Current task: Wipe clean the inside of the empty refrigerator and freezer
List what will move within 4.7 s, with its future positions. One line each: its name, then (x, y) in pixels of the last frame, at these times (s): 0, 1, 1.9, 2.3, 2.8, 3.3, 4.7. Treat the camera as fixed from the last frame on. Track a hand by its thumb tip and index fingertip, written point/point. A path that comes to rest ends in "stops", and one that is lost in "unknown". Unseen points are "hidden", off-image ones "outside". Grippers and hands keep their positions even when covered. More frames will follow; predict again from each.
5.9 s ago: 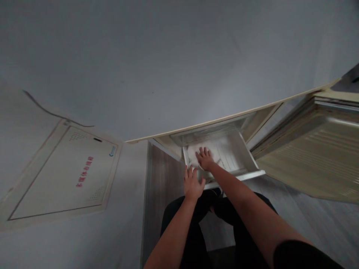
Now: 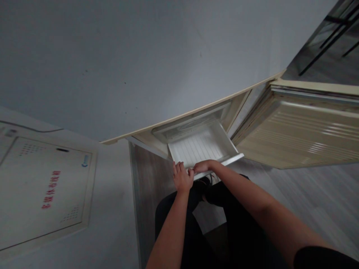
white wiping cloth: hidden (220, 151) (216, 136) (218, 135) stops
left hand: (188, 169)/(184, 163) (189, 168)/(184, 163) (189, 168)/(184, 163) (189, 168)/(185, 164) (189, 168)/(185, 164) (189, 168)/(187, 166) (189, 168)/(188, 170)
right hand: (194, 174)/(197, 176) (219, 152)/(218, 152) (213, 138)/(214, 133) (226, 141)/(220, 130) (224, 141)/(220, 130) (223, 141)/(221, 131) (221, 139)/(223, 128)

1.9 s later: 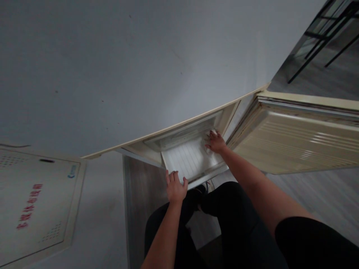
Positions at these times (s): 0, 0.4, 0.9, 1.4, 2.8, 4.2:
left hand: (182, 179)/(178, 173) (182, 179)/(179, 173) (182, 179)/(179, 174) (182, 179)/(181, 176) (183, 179)/(182, 180) (183, 179)/(183, 180)
right hand: (208, 146)/(208, 141) (220, 149)/(214, 137) (218, 149)/(214, 138) (218, 148)/(215, 139) (215, 147)/(216, 135) unknown

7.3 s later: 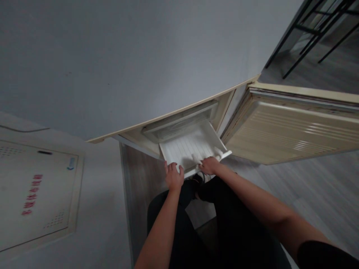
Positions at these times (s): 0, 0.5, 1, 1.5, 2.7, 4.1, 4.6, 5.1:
white wiping cloth: (199, 161) (187, 165) (176, 169) (164, 173) (214, 161) (215, 160) (202, 142) (185, 137)
white plastic freezer drawer: (192, 148) (192, 148) (192, 148) (192, 148) (191, 151) (194, 148) (187, 141) (186, 137)
left hand: (179, 167)/(178, 165) (175, 167)/(173, 162) (171, 166)/(171, 163) (151, 173)/(159, 169) (174, 166)/(170, 166) (174, 170)/(174, 169) (173, 161)/(177, 159) (176, 143)/(179, 144)

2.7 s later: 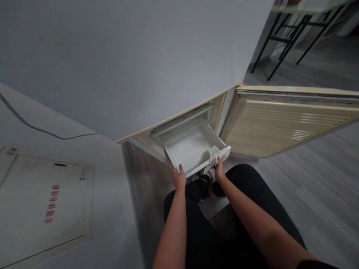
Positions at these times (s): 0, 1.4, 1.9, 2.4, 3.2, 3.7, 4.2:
white wiping cloth: (216, 156) (217, 155) (203, 141) (188, 138) (201, 169) (203, 173) (204, 173)
white plastic freezer drawer: (195, 149) (196, 146) (189, 141) (189, 137) stops
left hand: (180, 165)/(176, 165) (180, 168)/(180, 168) (179, 159)/(183, 158) (180, 144)/(182, 144) (196, 164)/(195, 167) (198, 169)/(197, 172) (201, 169)/(198, 173)
right hand: (215, 159)/(218, 152) (212, 147)/(202, 147) (204, 142)/(207, 140) unknown

